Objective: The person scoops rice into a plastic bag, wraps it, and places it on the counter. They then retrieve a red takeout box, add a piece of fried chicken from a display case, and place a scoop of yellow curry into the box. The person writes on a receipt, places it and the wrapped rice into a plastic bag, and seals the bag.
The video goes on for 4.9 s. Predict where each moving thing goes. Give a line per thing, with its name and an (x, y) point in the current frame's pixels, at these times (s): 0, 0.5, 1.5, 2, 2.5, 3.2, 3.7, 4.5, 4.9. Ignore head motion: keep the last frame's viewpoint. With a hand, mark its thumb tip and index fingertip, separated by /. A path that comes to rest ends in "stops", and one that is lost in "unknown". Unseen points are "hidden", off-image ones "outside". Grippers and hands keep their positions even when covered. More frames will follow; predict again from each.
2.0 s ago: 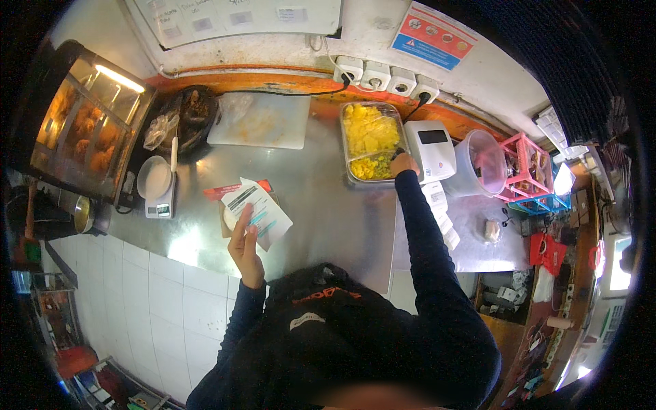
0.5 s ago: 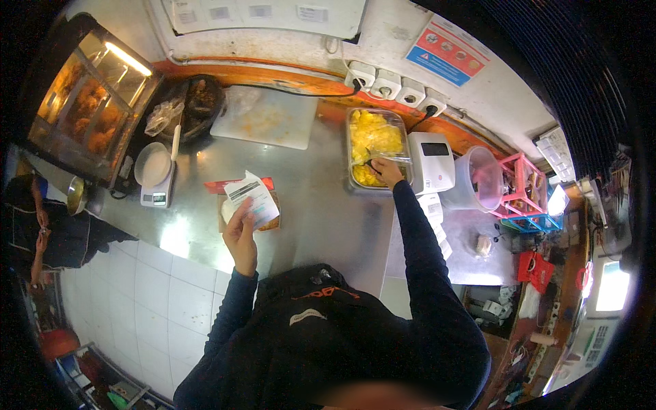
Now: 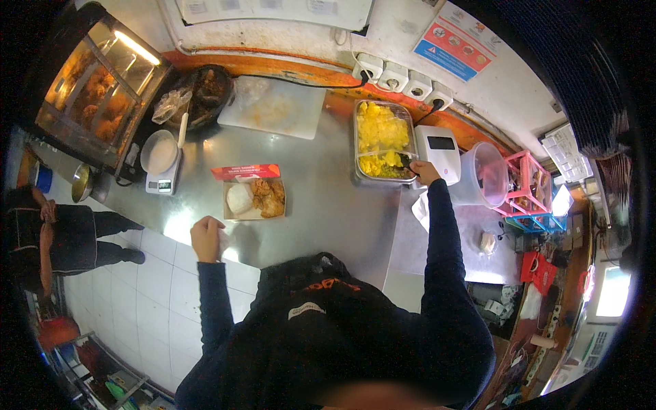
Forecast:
printed order receipt with blue highlights: (240, 212) (228, 230) (228, 243) (229, 242) hidden hidden hidden hidden hidden
black serving spoon: (406, 162) (400, 161) (388, 160) (381, 155) (412, 165) (412, 158) (310, 195) (286, 199) (270, 201)
scoop of yellow curry: hidden hidden hidden hidden (406, 160) (409, 156) (300, 190) (275, 201) (260, 200)
left hand: (215, 222)/(220, 224) (224, 216)/(216, 213) (222, 229)/(215, 227) (222, 227)/(215, 223) (233, 205)/(229, 204) (235, 205)/(232, 200) (230, 205)/(228, 202) (246, 203)/(233, 181) (255, 203)/(231, 187)
right hand: (408, 166)/(408, 172) (392, 158)/(393, 156) (389, 159)/(393, 161) (368, 160)/(384, 155) (406, 164)/(416, 171) (411, 157)/(416, 174) (315, 192)/(329, 197) (286, 206)/(303, 207) (268, 205)/(283, 208)

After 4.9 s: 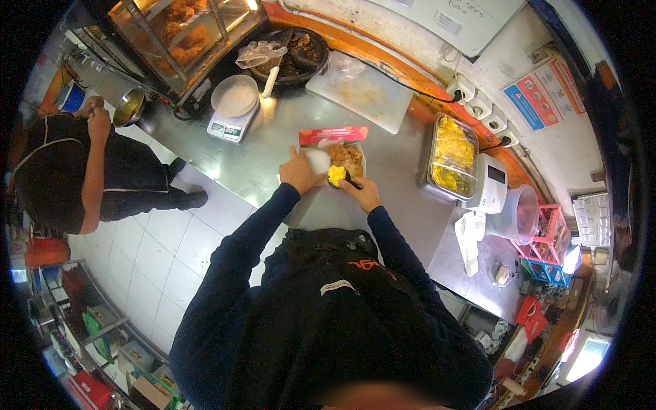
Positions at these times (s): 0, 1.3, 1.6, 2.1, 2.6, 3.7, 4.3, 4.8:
red takeout box with rice and chicken: (334, 157) (358, 172) (358, 171) (357, 172) (357, 173) (358, 181) (356, 177) (346, 169)
printed order receipt with blue highlights: hidden (308, 196) (308, 193) (309, 193) (297, 199) hidden (303, 194) (302, 180)
black serving spoon: (342, 178) (365, 176) (343, 163) (344, 161) (377, 181) (450, 174) stops
scoop of yellow curry: (336, 175) (356, 171) (335, 166) (331, 174) (331, 173) (331, 173) (331, 174) (322, 167)
small brown sauce packet: (330, 143) (330, 143) (330, 143) (330, 143) (330, 143) (290, 149) (371, 177) hidden
left hand: (324, 176)/(304, 154) (325, 176)/(330, 159) (321, 177)/(329, 158) (320, 177)/(330, 157) (302, 176)/(289, 163) (284, 153)/(283, 152) (326, 175)/(305, 178) (324, 155)/(324, 154)
right hand: (341, 182)/(352, 189) (358, 181)/(370, 189) (353, 176)/(353, 170) (357, 179)/(353, 169) (395, 191)/(390, 191) (394, 185)/(391, 183) (364, 242)/(367, 231) (357, 302)/(352, 293)

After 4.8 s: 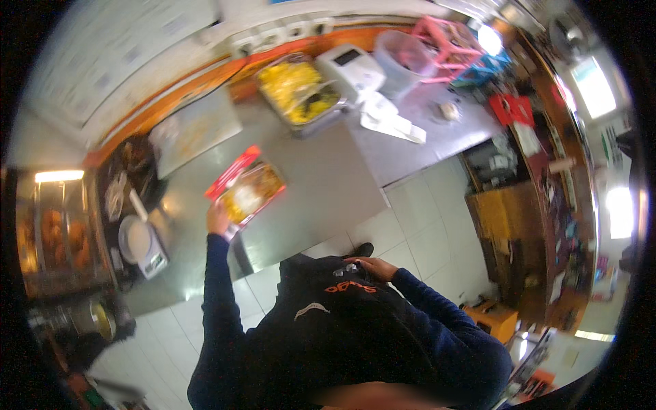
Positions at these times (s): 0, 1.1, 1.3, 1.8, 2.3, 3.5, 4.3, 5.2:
red takeout box with rice and chicken: (247, 190) (430, 129) stops
printed order receipt with blue highlights: (232, 232) (407, 138) (407, 97) (427, 111) (449, 128) (510, 93) (509, 87) (509, 83)
scoop of yellow curry: (232, 208) (421, 136) (432, 134) stops
black pen: hidden hidden hidden hidden hidden (518, 102) (520, 99) (531, 82)
small green sauce packet: hidden hidden hidden hidden (449, 124) (509, 77) hidden hidden
left hand: (223, 200)/(224, 198) (417, 132)/(403, 126) (412, 83)/(407, 86) (349, 65)/(341, 66) (443, 114)/(439, 113) (511, 83)/(501, 72) (512, 81)/(505, 70) (506, 78)/(502, 69)
right hand: (360, 263)/(352, 260) (461, 145)/(457, 142) (468, 156)/(464, 156) (487, 138)/(485, 141) (490, 99)/(489, 100) (510, 104)/(513, 99) (511, 101)/(514, 97) (525, 79)/(520, 77)

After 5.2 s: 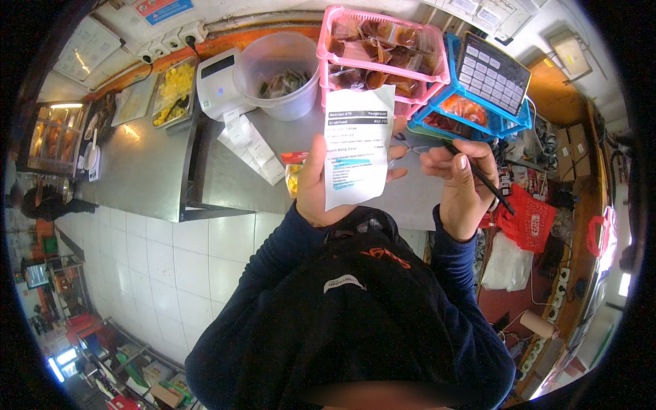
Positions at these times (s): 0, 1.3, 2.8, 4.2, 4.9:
red takeout box with rice and chicken: (294, 174) (294, 174) (294, 174) (343, 187) (368, 193)
printed order receipt with blue highlights: (358, 148) (357, 143) (463, 175) (425, 168) (425, 168)
scoop of yellow curry: (292, 183) (292, 183) (292, 183) hidden (344, 200)
black pen: (479, 176) (414, 178) (492, 185) hidden hidden
left hand: (312, 131)/(374, 109) (313, 121)/(372, 104) (448, 156)/(465, 158) (329, 173)/(312, 165) (328, 184)/(329, 172)
right hand: (455, 157)/(450, 147) (372, 158)/(385, 167) (487, 179)/(492, 178) (349, 176)/(366, 158) (409, 183)/(404, 180)

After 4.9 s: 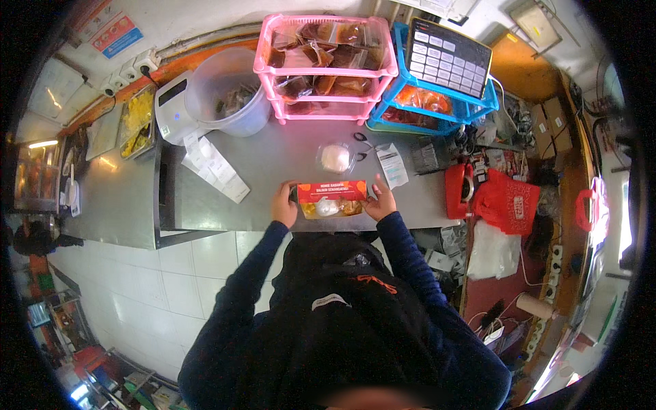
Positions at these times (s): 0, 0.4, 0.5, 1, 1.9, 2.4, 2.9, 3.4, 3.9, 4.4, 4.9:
red takeout box with rice and chicken: (332, 200) (336, 196) (337, 199) (339, 209) (340, 205) (359, 211) (360, 203) (369, 197) (380, 202) (392, 206) (364, 207)
left hand: (292, 195)/(292, 183) (296, 184)/(309, 187) (293, 187)/(303, 193) (315, 207)/(310, 210) (320, 201)/(309, 197) (350, 228)/(359, 192) (342, 211)/(349, 182) (354, 208)/(358, 179) (367, 215)/(363, 181) (376, 225)/(362, 194) (347, 222)/(354, 211)
right hand: (375, 183)/(370, 181) (363, 198)/(366, 186) (370, 198)/(373, 188) (367, 213)/(370, 203) (359, 204)/(369, 207) (371, 205)/(374, 208) (453, 192)/(452, 195) (453, 209)/(452, 218) (414, 217)/(413, 220) (389, 219)/(388, 228) (374, 206)/(380, 208)

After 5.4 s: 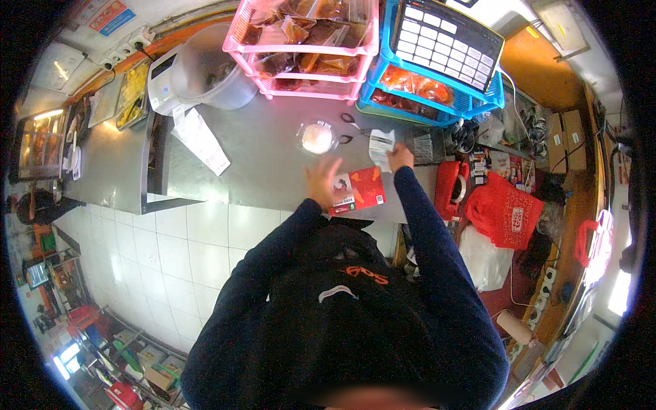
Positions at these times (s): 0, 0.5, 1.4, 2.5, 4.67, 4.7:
printed order receipt with blue highlights: (382, 150) (422, 187) (416, 161) stops
rice portion in clear plastic: (317, 137) (326, 141) (358, 179) (384, 180) (409, 177) (409, 177)
left hand: (345, 190)/(332, 156) (325, 140)/(315, 135) (340, 169)/(327, 167) (374, 166)/(370, 162) (397, 152)/(418, 170) (397, 151)/(417, 171)
right hand: (384, 152)/(394, 150) (428, 193)/(429, 194) (408, 176)/(417, 173) (455, 211)/(453, 215) (419, 186)/(417, 191) (418, 186)/(418, 192)

